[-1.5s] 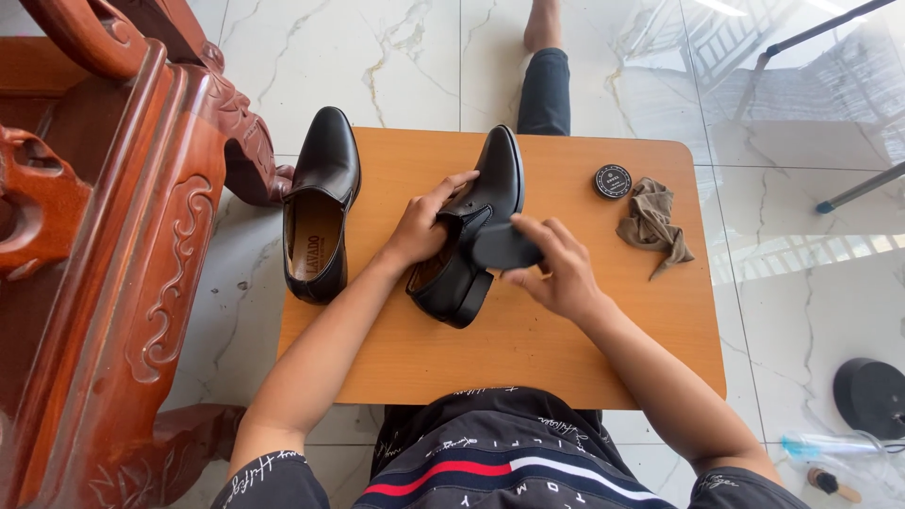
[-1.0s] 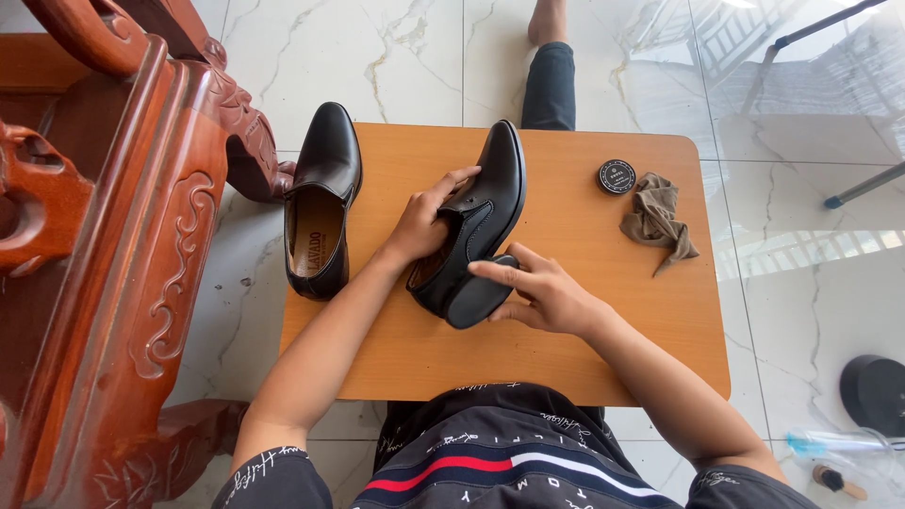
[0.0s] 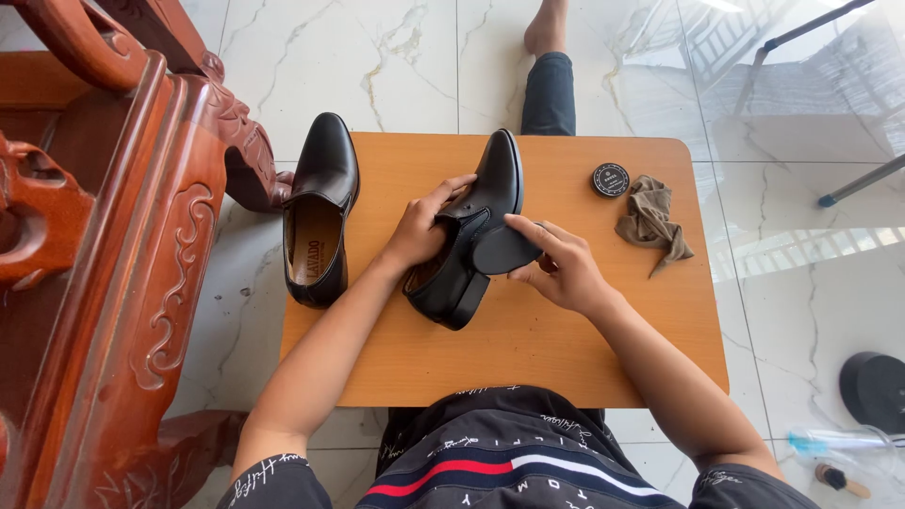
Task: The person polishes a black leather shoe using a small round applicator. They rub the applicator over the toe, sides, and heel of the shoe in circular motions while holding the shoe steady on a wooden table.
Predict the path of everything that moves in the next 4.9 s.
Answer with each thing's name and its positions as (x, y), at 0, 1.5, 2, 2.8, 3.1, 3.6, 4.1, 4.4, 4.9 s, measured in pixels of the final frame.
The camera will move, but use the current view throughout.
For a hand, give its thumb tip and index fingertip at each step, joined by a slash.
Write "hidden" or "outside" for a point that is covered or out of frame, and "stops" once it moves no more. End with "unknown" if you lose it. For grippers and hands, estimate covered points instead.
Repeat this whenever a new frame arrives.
small black polishing brush: (506, 249) (515, 254) (538, 223) (544, 216) (544, 219) (544, 215) (526, 237) (544, 211) (526, 228)
left hand: (451, 214)/(473, 173) (457, 226)/(479, 181) stops
right hand: (503, 287)/(501, 225) (510, 278)/(504, 229) (531, 243)/(536, 192) (538, 232)/(546, 187) (537, 240)/(545, 193) (540, 231)/(550, 186) (527, 243)/(537, 195) (537, 229)/(547, 184) (529, 234)/(543, 189)

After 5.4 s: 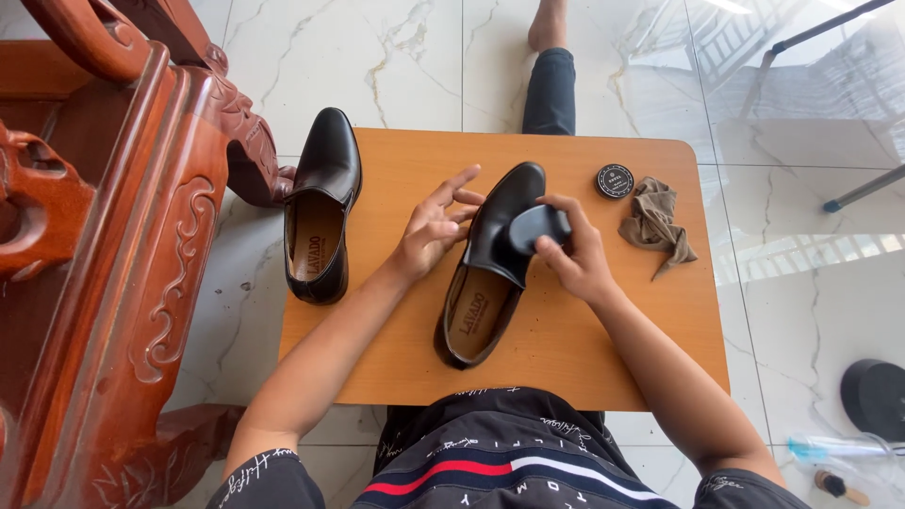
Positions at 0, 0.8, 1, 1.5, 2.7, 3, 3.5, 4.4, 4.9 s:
black leather shoe: (488, 266) (497, 305) (507, 297) (504, 290) (488, 292) (483, 290) (477, 302) stops
small black polishing brush: (537, 229) (542, 238) (562, 217) (546, 212) (520, 257) (530, 240) (535, 256) (532, 258) (539, 240)
left hand: (457, 240)/(480, 177) (504, 268)/(526, 194) (516, 249)/(536, 183) (507, 244)/(525, 177) (494, 236)/(520, 178) (492, 233)/(523, 177) (502, 242)/(537, 196) (503, 239)/(532, 199) (504, 233)/(531, 195)
right hand: (538, 235)/(542, 201) (536, 260)/(552, 206) (560, 220)/(574, 181) (540, 231)/(558, 183) (519, 283)/(530, 216) (523, 268)/(535, 204) (525, 272)/(535, 215) (528, 274)/(536, 233) (556, 227)/(529, 226)

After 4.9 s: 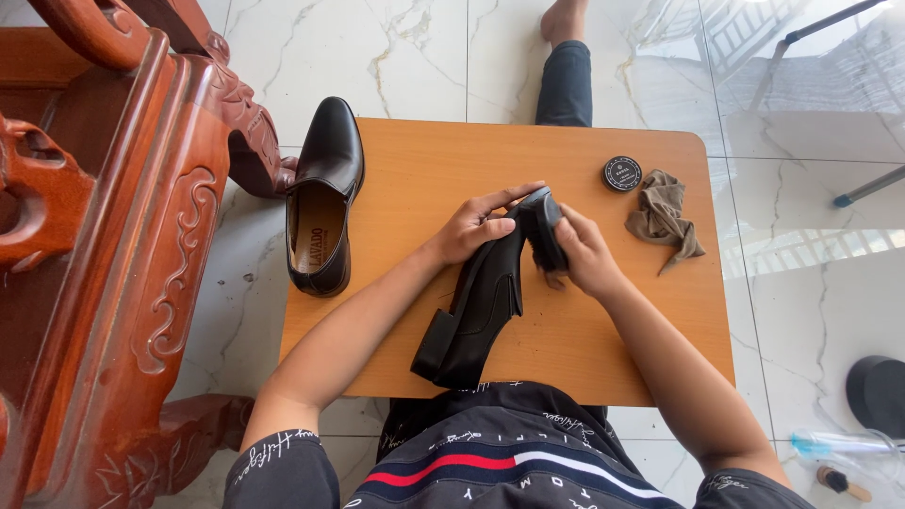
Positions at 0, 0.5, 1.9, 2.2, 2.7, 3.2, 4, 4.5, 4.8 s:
small black polishing brush: (544, 232) (555, 229) (550, 266) (554, 237) (546, 260) (550, 245) (533, 257) (520, 250) (542, 232)
left hand: (509, 225)/(537, 186) (508, 226)/(535, 186) (513, 227)/(538, 188) (512, 228)/(538, 188) (509, 227)/(535, 189) (511, 226)/(536, 188) (504, 224)/(531, 183) (465, 212)/(516, 177) (481, 207)/(518, 187)
right hand: (562, 218)/(534, 217) (549, 230)/(542, 233) (557, 251)/(551, 262) (572, 219)/(554, 243) (546, 257)/(534, 265) (562, 236)/(542, 250) (546, 240)/(536, 231) (532, 242)/(531, 237) (544, 224)/(556, 207)

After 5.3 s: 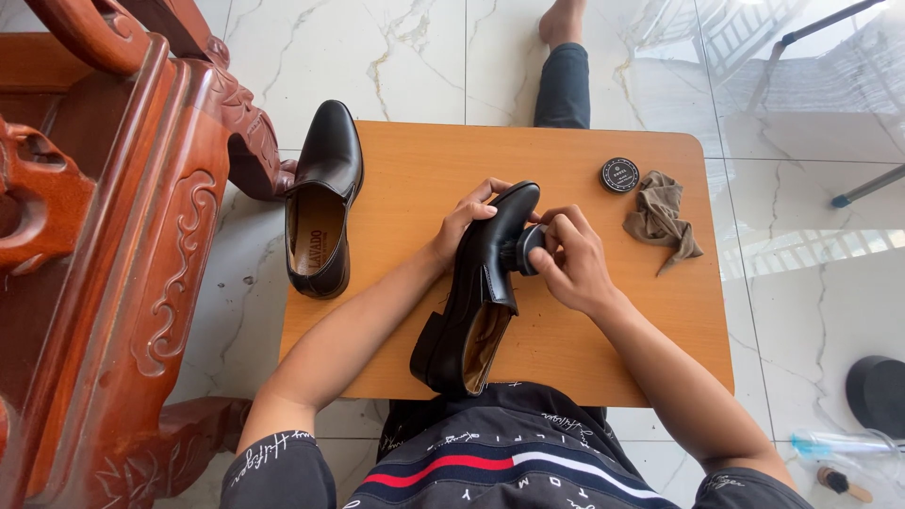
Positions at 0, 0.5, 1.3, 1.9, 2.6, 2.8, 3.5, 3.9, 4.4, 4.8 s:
black leather shoe: (475, 290) (475, 290) (477, 291) (467, 296) (486, 279) stops
small black polishing brush: (526, 250) (524, 249) (525, 247) (553, 220) (526, 249) (531, 224) (528, 232) (527, 239) (523, 256) (525, 251)
left hand: (489, 207)/(518, 192) (491, 207)/(518, 190) (493, 207)/(518, 193) (493, 251)/(530, 219) (492, 227)/(518, 185) (488, 231)/(516, 180) stops
right hand: (531, 243)/(552, 242) (513, 277)/(539, 238) (513, 277)/(546, 235) (524, 250)/(568, 215) (515, 274)/(553, 238) (524, 252)/(557, 232) (518, 263)/(553, 242) (522, 263)/(559, 246) (526, 286)/(555, 255) (527, 283)/(557, 254)

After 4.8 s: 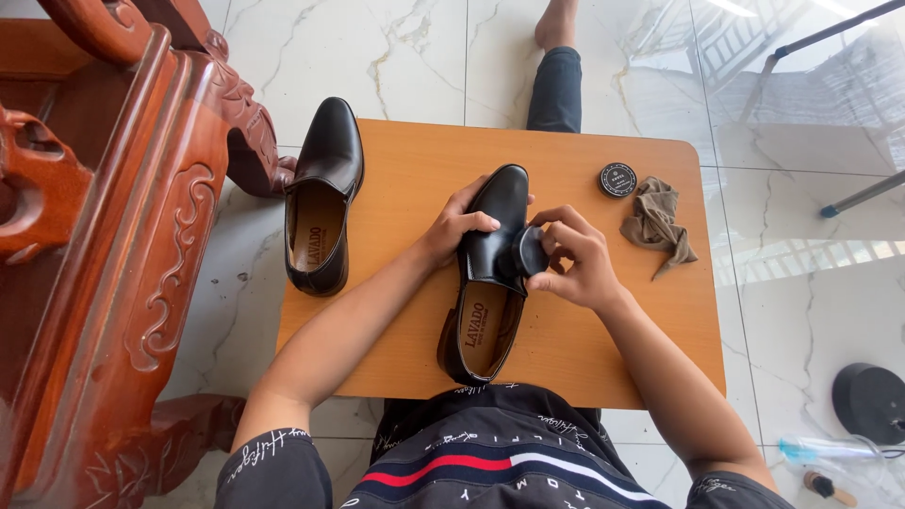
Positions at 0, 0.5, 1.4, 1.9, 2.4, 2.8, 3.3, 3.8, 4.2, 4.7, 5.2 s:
black leather shoe: (488, 274) (489, 277) (488, 277) (487, 277) (489, 278) (485, 276) (476, 256) (473, 251) (469, 247) (477, 248) (494, 245)
small black polishing brush: (527, 252) (535, 234) (530, 252) (528, 245) (532, 240) (531, 247) (525, 244) (521, 255) (516, 256) (526, 245) (542, 224)
left hand: (489, 224)/(518, 181) (490, 227)/(519, 182) (490, 227)/(519, 183) (491, 228)/(518, 183) (491, 227)/(518, 184) (489, 226)/(516, 180) (480, 202)/(491, 163) (472, 197)/(483, 154) (463, 193)/(472, 147) (456, 172)/(455, 185) (490, 228)/(494, 164)
right hand: (529, 283)/(558, 256) (528, 264)/(541, 212) (529, 275)/(531, 223) (526, 275)/(530, 224) (527, 272)/(532, 222) (526, 280)/(530, 226) (521, 274)/(530, 225) (519, 270)/(522, 223) (511, 290)/(513, 218) (510, 277)/(521, 214) (524, 256)/(550, 188)

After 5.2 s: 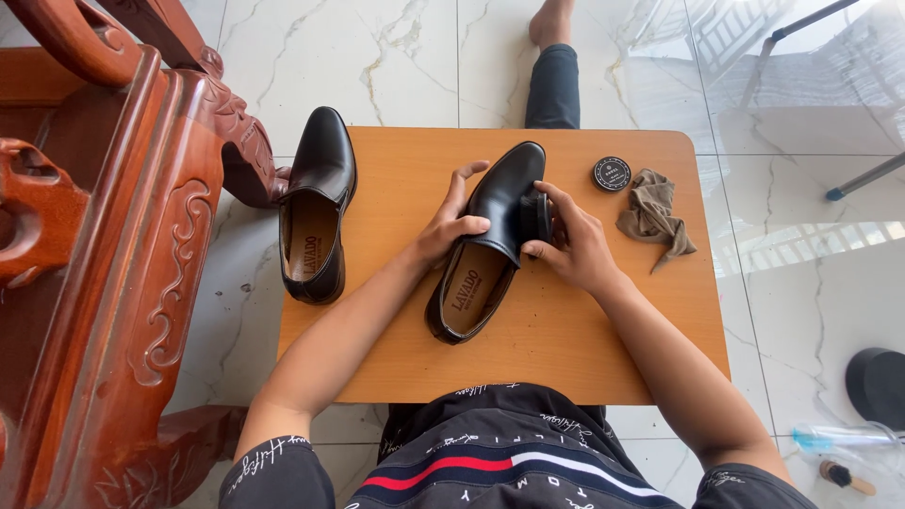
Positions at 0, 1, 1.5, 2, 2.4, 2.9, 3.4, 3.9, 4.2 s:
black leather shoe: (488, 242) (481, 200) stops
small black polishing brush: (536, 219) (528, 239) (527, 234) (524, 238) (533, 232) (532, 226) (521, 243) (515, 250) (522, 248)
left hand: (482, 226)/(485, 161) (458, 197)/(470, 147) (445, 187)/(493, 175) (446, 182)/(499, 188) (453, 183)/(498, 186) (453, 184)/(501, 194) (449, 179)/(502, 192) stops
right hand: (519, 251)/(542, 182) (524, 248)/(533, 191) (521, 252)/(537, 188) (515, 255)/(534, 196) (522, 248)/(544, 200) (514, 250)/(541, 209) (507, 263)/(533, 218) (504, 270)/(529, 229) (506, 277)/(535, 218)

